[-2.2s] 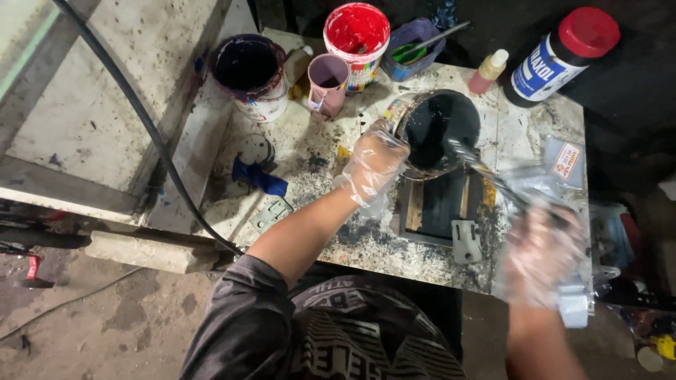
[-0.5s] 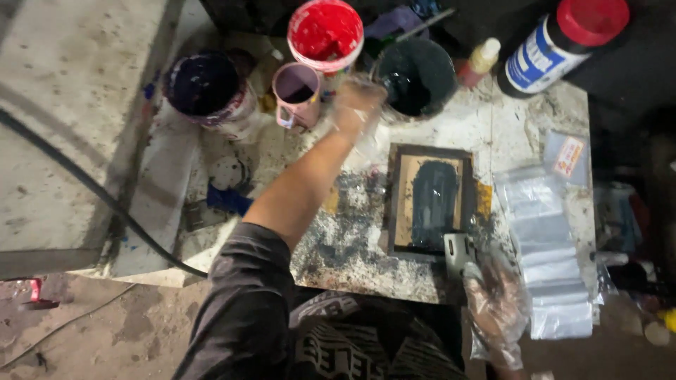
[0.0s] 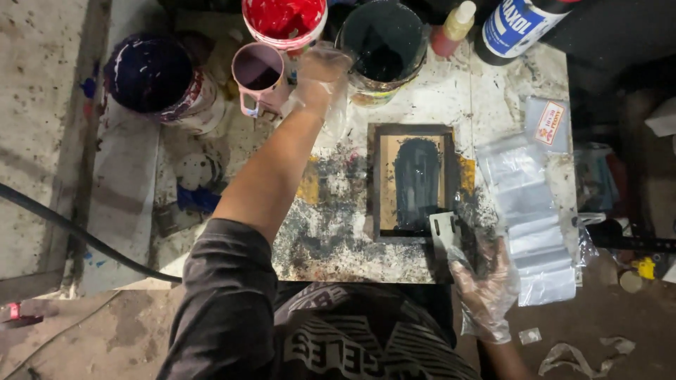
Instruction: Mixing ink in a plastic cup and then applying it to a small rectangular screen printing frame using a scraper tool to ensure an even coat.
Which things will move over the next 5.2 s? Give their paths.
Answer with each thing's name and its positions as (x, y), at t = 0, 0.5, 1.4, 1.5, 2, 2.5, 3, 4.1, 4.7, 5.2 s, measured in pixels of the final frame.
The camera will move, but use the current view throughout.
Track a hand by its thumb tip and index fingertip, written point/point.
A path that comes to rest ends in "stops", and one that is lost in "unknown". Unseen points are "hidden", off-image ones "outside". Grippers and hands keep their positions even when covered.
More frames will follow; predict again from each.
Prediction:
slotted metal scraper plate: (446, 233) (446, 233) (446, 233) (446, 233) (447, 225) (433, 168) (419, 166) (423, 221) (427, 163) (424, 162)
left hand: (336, 60)/(334, 74) (315, 75)/(331, 54) (333, 291)/(334, 229) (336, 272)/(343, 228) (306, 273)/(345, 231) (324, 227)/(355, 213) (337, 230)/(366, 221) (337, 229)/(359, 229) (291, 286)/(355, 225) (352, 225)/(375, 227)
right hand: (459, 259)/(501, 228) (491, 258)/(524, 242) (450, 246)/(443, 240) (445, 247)/(440, 235) (438, 240)/(454, 232) (443, 170)/(435, 157) (417, 173)/(415, 159) (485, 210)/(463, 197) (474, 163)/(446, 154) (442, 162)/(445, 159)

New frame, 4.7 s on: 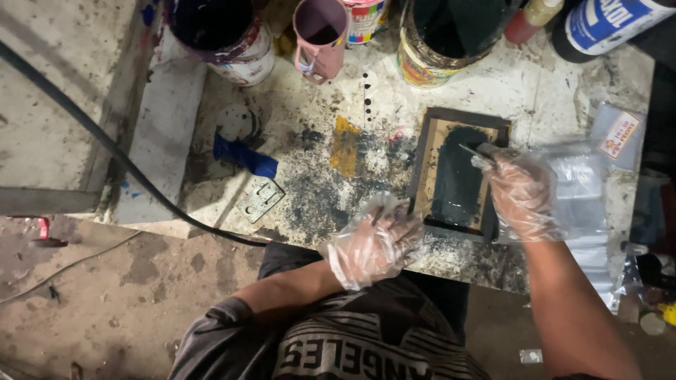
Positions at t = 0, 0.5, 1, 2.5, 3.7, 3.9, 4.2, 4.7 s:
slotted metal scraper plate: (475, 155) (468, 155) (464, 151) (456, 153) (453, 152) (459, 157) (459, 180) (457, 206)
left hand: (321, 251)/(397, 203) (389, 204)/(412, 209) (400, 204)/(404, 183) (389, 207)/(405, 179) (391, 233)/(389, 228) (401, 225)/(408, 200) (386, 222)/(386, 214) (387, 222)/(372, 222)
right hand: (532, 162)/(503, 147) (489, 158)/(495, 154) (485, 160)/(492, 154) (471, 152)/(497, 151) (474, 158)/(473, 157) (544, 227)/(504, 162) (538, 231)/(499, 181) (557, 248)/(501, 199)

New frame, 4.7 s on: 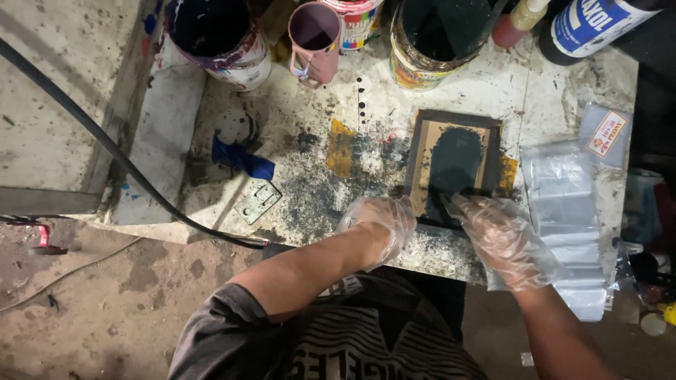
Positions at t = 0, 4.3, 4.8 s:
slotted metal scraper plate: (450, 206) (449, 208) (457, 172)
left hand: (384, 225)/(369, 225) (411, 259)/(432, 250) (417, 262)/(420, 249)
right hand: (548, 244)/(492, 198) (554, 281)/(497, 204) (539, 249)/(499, 183)

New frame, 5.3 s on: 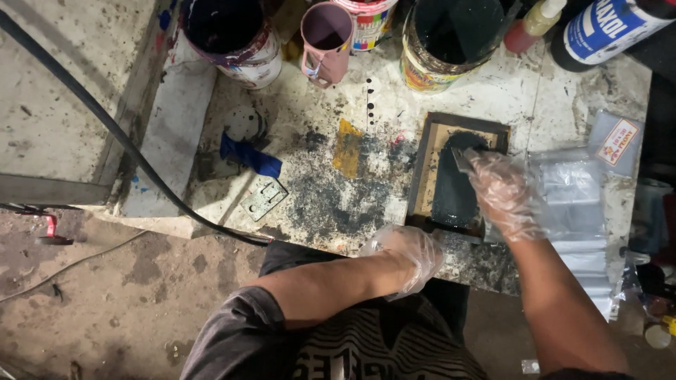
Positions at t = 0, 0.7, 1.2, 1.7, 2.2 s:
slotted metal scraper plate: (462, 159) (455, 223) (463, 154) (454, 212) (471, 228)
left hand: (407, 266)/(417, 244) (419, 264)/(422, 257) (421, 267)/(437, 245) (417, 261)/(437, 253) (406, 272)/(427, 249)
right hand: (525, 199)/(494, 162) (468, 234)/(468, 225) (540, 216)/(495, 159) (483, 237)/(464, 209) (469, 231)/(465, 215)

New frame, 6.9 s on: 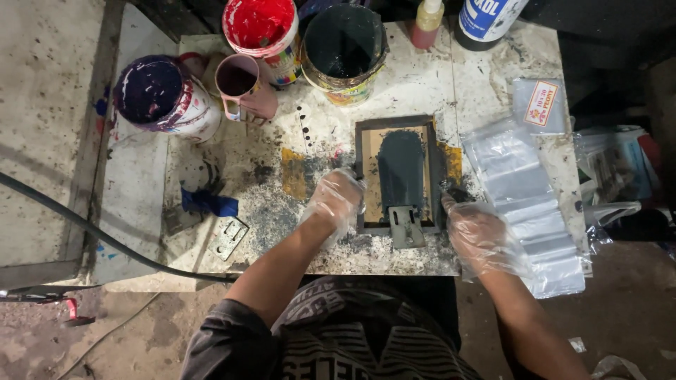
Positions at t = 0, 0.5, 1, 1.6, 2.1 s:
left hand: (335, 180)/(327, 188) (342, 175)/(339, 183) (349, 186)/(335, 176) (347, 185)/(330, 192) (346, 182)/(318, 190)
right hand: (463, 213)/(461, 206) (471, 212)/(458, 208) (474, 209)/(458, 203) (475, 212)/(458, 206) (477, 218)/(457, 207)

